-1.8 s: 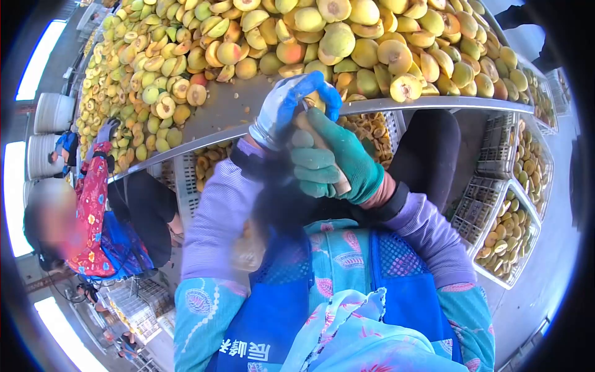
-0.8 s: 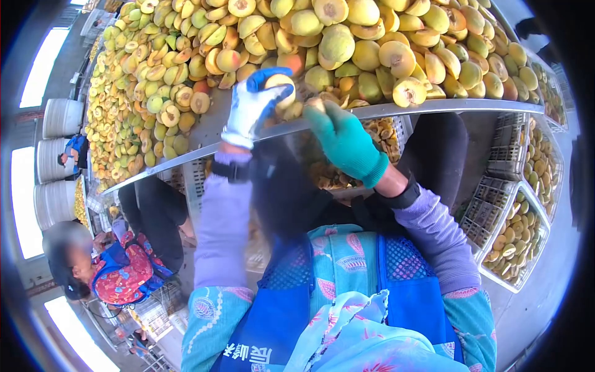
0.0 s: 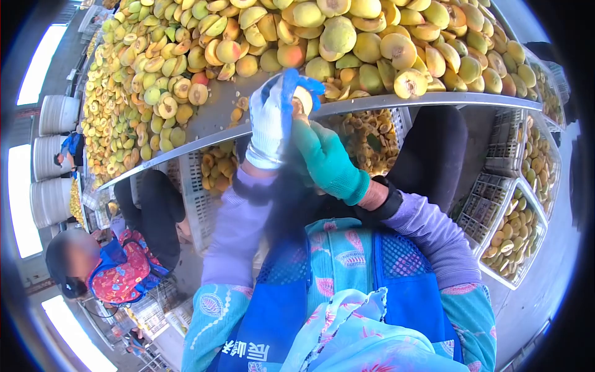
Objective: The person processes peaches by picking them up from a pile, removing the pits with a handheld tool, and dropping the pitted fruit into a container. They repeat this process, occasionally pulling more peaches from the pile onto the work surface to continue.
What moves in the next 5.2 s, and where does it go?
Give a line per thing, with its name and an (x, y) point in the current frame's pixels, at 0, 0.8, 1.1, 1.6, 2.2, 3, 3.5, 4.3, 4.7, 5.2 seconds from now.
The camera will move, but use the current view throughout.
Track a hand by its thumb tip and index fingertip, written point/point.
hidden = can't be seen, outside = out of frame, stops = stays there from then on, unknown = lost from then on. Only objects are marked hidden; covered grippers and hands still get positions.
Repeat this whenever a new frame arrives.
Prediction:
wooden-handled pitting tool: (301, 126) (316, 161) (320, 168) (325, 180) (343, 152) (305, 112) (313, 118) (308, 128) (321, 173) (332, 164)
yellow peach half: (300, 100) (317, 105) (306, 117) (214, 149) hidden hidden hidden hidden hidden hidden
yellow peach half: hidden hidden hidden hidden (263, 77) (287, 96) (280, 102) (304, 108) (318, 115) (225, 156)
left hand: (302, 84)/(313, 85) (331, 89)/(326, 104) (289, 100)/(298, 112) (225, 137)/(210, 135) (268, 84)/(260, 64) (282, 80)/(297, 72) (278, 100)/(278, 75) (292, 89)/(295, 96) (329, 92)/(334, 106) (224, 140)/(223, 139)
right hand: (297, 122)/(291, 144) (312, 115)/(299, 147) (313, 130)/(313, 159) (318, 131)/(321, 171) (336, 113)/(324, 142) (303, 117)/(310, 126) (306, 117)/(313, 125) (302, 132)/(299, 141) (314, 127)/(301, 157) (326, 137)/(323, 162)

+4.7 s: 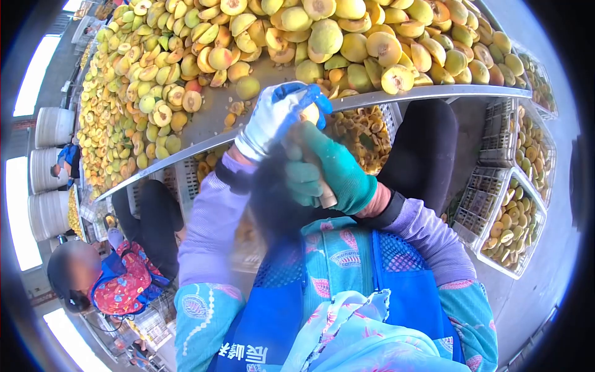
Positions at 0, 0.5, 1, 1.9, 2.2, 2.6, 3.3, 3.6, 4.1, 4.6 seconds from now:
wooden-handled pitting tool: (313, 167) (325, 160) (328, 139) (296, 124) (306, 147) (307, 153) (317, 138) (309, 104) (295, 124) (304, 153)
yellow peach half: (309, 113) (221, 160) hidden hidden hidden hidden hidden hidden hidden hidden
yellow-green peach half: (247, 87) (247, 87) (250, 85) (289, 103) (300, 106) (306, 106) (300, 94) (271, 99) (281, 112) (295, 107)
left hand: (318, 89)/(324, 104) (219, 143)/(218, 143) (241, 77)/(252, 68) (297, 102)/(286, 81) (311, 105)/(314, 99) (315, 99)/(317, 92) (287, 80)/(307, 73) (253, 81)/(282, 73) (283, 94)/(301, 96) (293, 99)/(298, 87)
right hand: (305, 124)/(293, 153) (317, 134)/(316, 159) (318, 110)/(313, 138) (289, 125)/(289, 134) (299, 123)/(294, 147) (304, 120)/(297, 149) (309, 106)/(300, 136) (303, 112)/(308, 113) (291, 128)/(299, 135) (292, 116)/(294, 153)

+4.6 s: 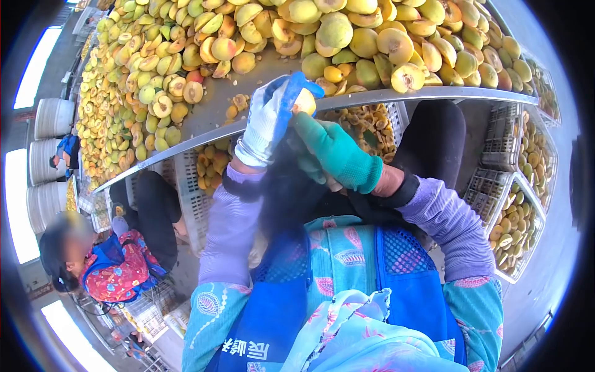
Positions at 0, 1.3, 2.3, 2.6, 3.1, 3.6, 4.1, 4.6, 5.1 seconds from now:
wooden-handled pitting tool: (311, 151) (322, 99) (300, 135) (299, 157) (309, 156) (309, 161) (257, 154) (319, 157) (297, 99)
yellow peach half: hidden (227, 43) (290, 124) (287, 112) (294, 105) (196, 161) (250, 136) (209, 174) hidden
left hand: (301, 93)/(306, 81) (241, 49)/(222, 32) (301, 112)/(296, 95) (276, 85)/(287, 84) (304, 76)/(315, 91) (174, 144)/(192, 142) (224, 118)/(250, 119) (206, 144)/(198, 145) (228, 71)/(222, 66)
right hand: (300, 112)/(301, 150) (317, 70)/(312, 106) (295, 143)/(296, 144) (282, 134)/(287, 162) (300, 111)/(291, 140) (293, 130)/(291, 161) (248, 151)/(257, 178) (301, 136)/(309, 164) (289, 105)/(297, 119)

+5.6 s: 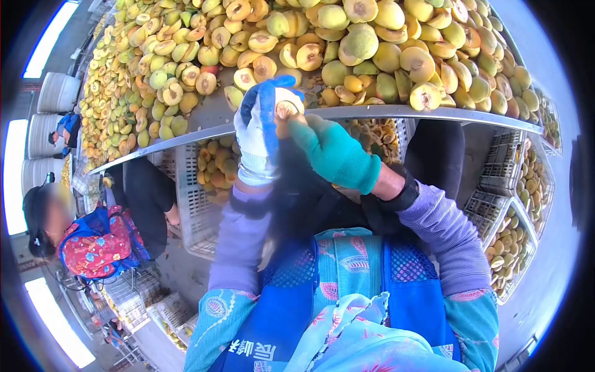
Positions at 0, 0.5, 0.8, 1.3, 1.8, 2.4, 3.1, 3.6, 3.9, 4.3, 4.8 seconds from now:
wooden-handled pitting tool: (298, 121) (313, 164) (330, 157) (330, 168) (291, 125) (305, 135) (306, 140) (324, 176) (330, 171) (330, 168) (317, 172)
yellow peach half: (288, 107) (312, 113) (311, 111) hidden hidden hidden hidden hidden hidden hidden hidden
yellow-green peach half: (234, 97) (234, 97) (234, 97) (235, 100) (275, 114) (299, 122) (304, 124) (322, 122) (332, 124) (330, 121) (299, 125)
left hand: (287, 97)/(286, 87) (317, 97)/(321, 93) (305, 88)/(325, 98) (239, 97)/(229, 82) (259, 97)/(276, 91) (294, 107)/(304, 92) (307, 118)/(309, 100) (323, 102)/(332, 110) (343, 103)/(345, 121) (329, 89)/(351, 118) (266, 102)/(302, 105)
right hand: (293, 127)/(297, 131) (306, 122)/(298, 156) (320, 120)/(320, 150) (319, 140)/(319, 163) (284, 130)/(294, 136) (301, 141)/(302, 147) (306, 141)/(301, 162) (315, 131)/(310, 169) (328, 124)/(319, 155) (329, 125)/(321, 154) (320, 138)/(325, 177)

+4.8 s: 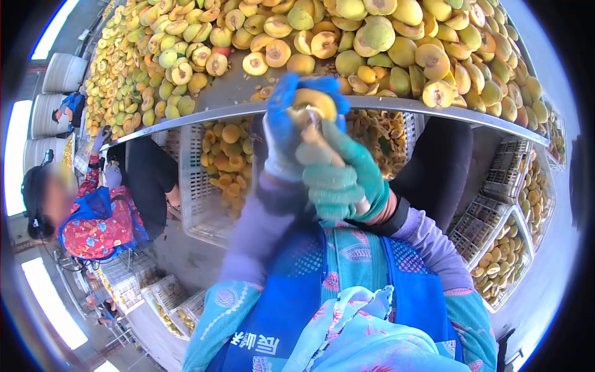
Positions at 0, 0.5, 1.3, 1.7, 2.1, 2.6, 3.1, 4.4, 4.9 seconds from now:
wooden-handled pitting tool: (329, 156) (352, 144) (340, 125) (337, 121) (341, 159) (350, 162) (356, 155) (328, 112) (336, 149)
yellow peach half: (255, 64) (258, 69) (328, 108) (340, 106) (344, 106) (346, 114) (240, 134) hidden hidden
yellow-orange peach half: (300, 64) (300, 64) (300, 64) (300, 64) (300, 64) (300, 64) (300, 64) (323, 98) (338, 96)
left hand: (281, 83)/(316, 89) (268, 63)/(248, 54) (324, 89)/(336, 85) (347, 107)/(339, 79) (347, 91)/(351, 89) (369, 98)/(365, 117) (242, 118)/(234, 115) (340, 100)/(340, 86) (342, 70)/(350, 88)
right hand: (334, 123)/(337, 161) (345, 118)/(339, 140) (339, 131)/(337, 140) (338, 127)/(330, 142) (342, 118)/(331, 152) (350, 120)/(336, 149) (351, 126)/(346, 148) (326, 119)/(322, 125) (334, 105)/(316, 134)

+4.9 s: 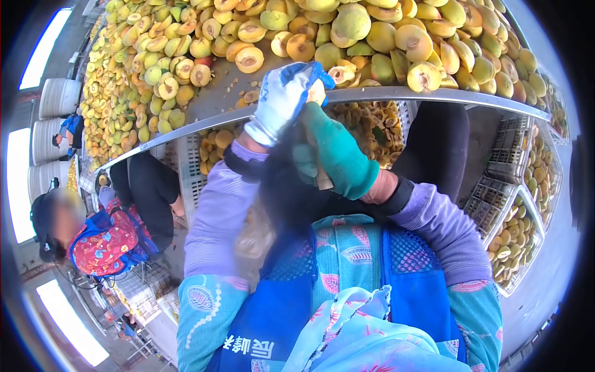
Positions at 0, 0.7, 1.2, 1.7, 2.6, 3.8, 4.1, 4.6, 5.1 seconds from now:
wooden-handled pitting tool: (315, 149) (331, 158) (290, 95) (299, 108) (324, 153) (339, 153) (347, 145) (302, 102) (307, 113)
yellow peach half: (249, 60) (249, 60) (258, 76) (285, 99) (318, 105) hidden hidden hidden hidden
orange peach half: (285, 84) (285, 84) (285, 84) (285, 84) (285, 84) (285, 84) (283, 85) (279, 87) (297, 100)
left hand: (313, 66)/(327, 83) (214, 93)/(205, 91) (272, 76)/(268, 58) (296, 85)/(295, 69) (302, 64)/(329, 84) (216, 113)/(215, 107) (281, 75)/(282, 68) (268, 71)/(287, 67) (298, 81)/(300, 83)
right hand: (307, 105)/(293, 136) (326, 127)/(321, 148) (286, 101)/(297, 109) (294, 113)/(300, 121) (316, 110)/(304, 142) (329, 122)/(324, 147) (339, 112)/(329, 138) (299, 110)/(311, 116) (301, 122)/(311, 126)

